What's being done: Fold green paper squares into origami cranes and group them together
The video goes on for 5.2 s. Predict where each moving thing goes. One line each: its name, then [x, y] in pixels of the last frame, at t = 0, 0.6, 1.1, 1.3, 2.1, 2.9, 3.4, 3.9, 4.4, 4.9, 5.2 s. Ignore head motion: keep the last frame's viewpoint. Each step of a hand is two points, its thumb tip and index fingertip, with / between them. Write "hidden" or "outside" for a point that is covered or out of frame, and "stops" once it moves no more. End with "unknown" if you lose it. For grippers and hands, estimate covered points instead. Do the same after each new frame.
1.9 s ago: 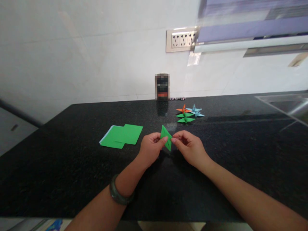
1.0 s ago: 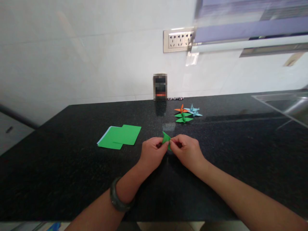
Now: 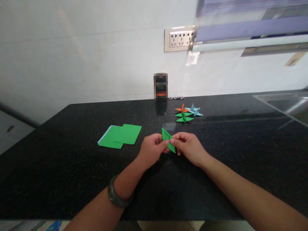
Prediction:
left hand: [172, 141]/[169, 143] [170, 138]/[165, 146] [165, 133]/[163, 142] [168, 135]/[165, 140] [168, 138]/[166, 138] [169, 138]/[168, 141] [170, 138]/[168, 142] [172, 139]/[170, 142] [168, 140]/[167, 143] [170, 142]/[169, 147] [171, 141]/[170, 145]

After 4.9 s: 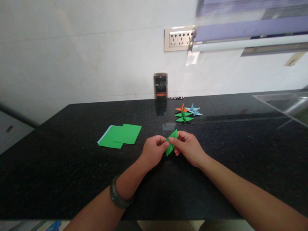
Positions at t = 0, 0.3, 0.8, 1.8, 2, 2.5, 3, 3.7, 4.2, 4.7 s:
partly folded green paper crane: [171, 142] [173, 142] [170, 138] [167, 137] [165, 136] [168, 138] [171, 137] [171, 140] [168, 138] [170, 134]
left hand: [170, 142]/[169, 146] [171, 141]/[170, 145] [169, 136]/[173, 142] [168, 139]/[169, 140] [168, 137]/[168, 139] [171, 141]/[172, 141] [167, 135]/[170, 139] [171, 139]/[169, 141] [168, 137]/[165, 140] [169, 137]/[169, 141]

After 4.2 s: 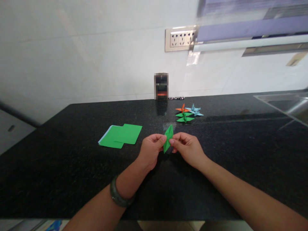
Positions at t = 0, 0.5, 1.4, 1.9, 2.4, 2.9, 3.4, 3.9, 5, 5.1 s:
partly folded green paper crane: [168, 138] [170, 134] [175, 139] [174, 135] [175, 134] [175, 141] [169, 136] stops
left hand: [169, 137]/[166, 140] [170, 137]/[170, 142] [173, 141]/[173, 149] [172, 140]/[170, 151] [172, 140]/[172, 147] [175, 141]/[175, 142] [167, 137]/[166, 139] [170, 140]/[169, 139] stops
right hand: [168, 141]/[171, 143] [170, 139]/[173, 145] [180, 127]/[174, 141] [172, 135]/[178, 144] [174, 134]/[178, 143] [172, 137]/[175, 142] [172, 136]/[174, 139] stops

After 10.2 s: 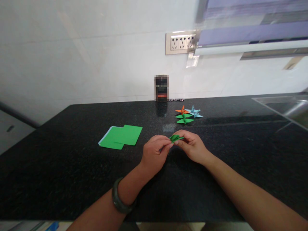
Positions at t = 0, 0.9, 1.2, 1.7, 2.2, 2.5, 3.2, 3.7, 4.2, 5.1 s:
partly folded green paper crane: [175, 139] [175, 140] [174, 140] [172, 138] [172, 140] [172, 140] [166, 137] [166, 137] [167, 136] [162, 134]
left hand: [171, 143]/[173, 144] [171, 144]/[172, 146] [171, 143]/[170, 141] [170, 140]/[173, 140] [171, 142]/[171, 144] [172, 143]/[173, 146] [169, 137]/[167, 139] [169, 137]/[168, 139] [170, 138]/[169, 140] [164, 132]/[162, 136]
right hand: [174, 141]/[173, 142] [174, 143]/[174, 144] [174, 142]/[175, 143] [174, 139]/[176, 138] [171, 142]/[174, 140] [172, 142]/[174, 142] [172, 144]/[171, 142] [172, 140]/[172, 142] [169, 142]/[173, 150] [171, 145]/[174, 151]

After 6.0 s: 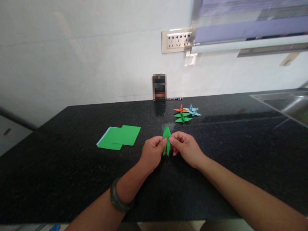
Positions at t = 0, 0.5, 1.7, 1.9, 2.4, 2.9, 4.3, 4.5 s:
partly folded green paper crane: [167, 139] [167, 142] [159, 137] [159, 138] [156, 135] [174, 148] [169, 139] [171, 141]
left hand: [169, 139]/[169, 148] [174, 143]/[177, 149] [165, 136]/[166, 143] [165, 137]/[166, 142] [165, 136]/[166, 141] [176, 147]/[179, 156] [172, 145]/[174, 149] [174, 146]/[175, 151]
right hand: [167, 139]/[170, 142] [168, 138]/[173, 144] [167, 140]/[168, 152] [164, 142]/[168, 151] [168, 141]/[171, 149] [168, 143]/[169, 144] [170, 141]/[170, 138] [170, 141]/[169, 139]

